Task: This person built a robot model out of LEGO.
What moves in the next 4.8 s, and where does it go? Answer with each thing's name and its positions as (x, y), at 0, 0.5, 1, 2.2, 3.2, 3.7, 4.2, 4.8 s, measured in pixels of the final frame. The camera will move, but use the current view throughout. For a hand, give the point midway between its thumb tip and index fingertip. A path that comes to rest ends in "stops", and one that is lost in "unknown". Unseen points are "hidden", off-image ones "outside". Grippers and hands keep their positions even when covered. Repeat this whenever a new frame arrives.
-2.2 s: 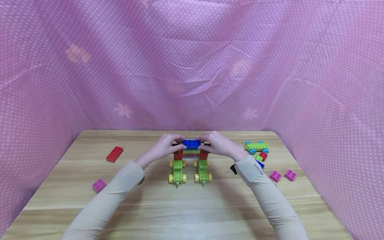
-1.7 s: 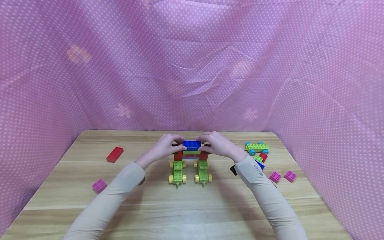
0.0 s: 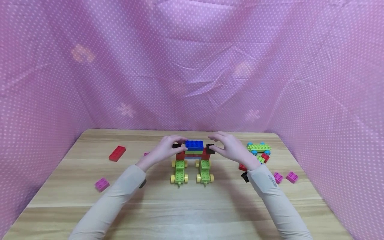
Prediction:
blue 2x4 LEGO brick: (261, 166) (261, 166) (261, 166) (257, 165) (257, 164) (259, 164) (258, 158) (247, 150)
right hand: (206, 143) (227, 143) (248, 152) (260, 168) (258, 169) (259, 168) (259, 163) (249, 154)

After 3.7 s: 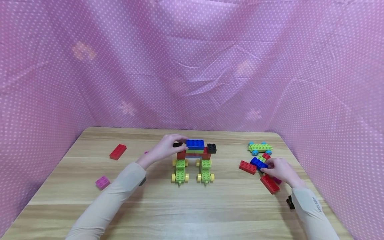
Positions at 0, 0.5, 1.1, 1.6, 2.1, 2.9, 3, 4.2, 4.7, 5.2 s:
blue 2x4 LEGO brick: (260, 164) (259, 159) (249, 151) (237, 144) (225, 138) (209, 136) (207, 137) (196, 140) stops
right hand: (260, 168) (260, 162) (250, 154) (240, 147) (227, 141) (211, 138) (209, 139) (199, 142) stops

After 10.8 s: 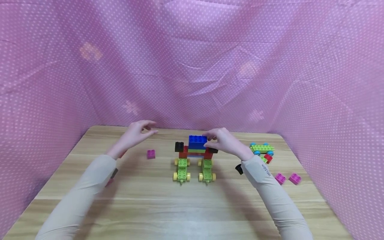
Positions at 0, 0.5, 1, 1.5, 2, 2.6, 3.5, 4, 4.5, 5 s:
red 2x4 LEGO brick: (122, 150) (122, 150) (121, 150) (121, 150) (122, 149) (141, 139) (174, 132) (185, 134) (188, 134) (189, 135)
left hand: (154, 128) (128, 134) (120, 151) (118, 153) (119, 149) (136, 137) (168, 131) (179, 133) (182, 134) (183, 134)

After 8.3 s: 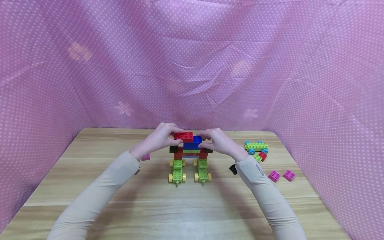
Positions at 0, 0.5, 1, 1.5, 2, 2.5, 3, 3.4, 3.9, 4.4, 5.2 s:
red 2x4 LEGO brick: hidden hidden hidden (242, 166) (242, 166) (242, 166) (244, 166) (242, 165) (237, 154) (232, 144) (217, 136)
left hand: (182, 137) (182, 137) (180, 137) (174, 137) stops
right hand: (194, 141) (194, 141) (195, 141) (199, 140) (218, 143) (236, 159) (238, 165) (238, 164) (232, 153) (227, 144) (211, 136)

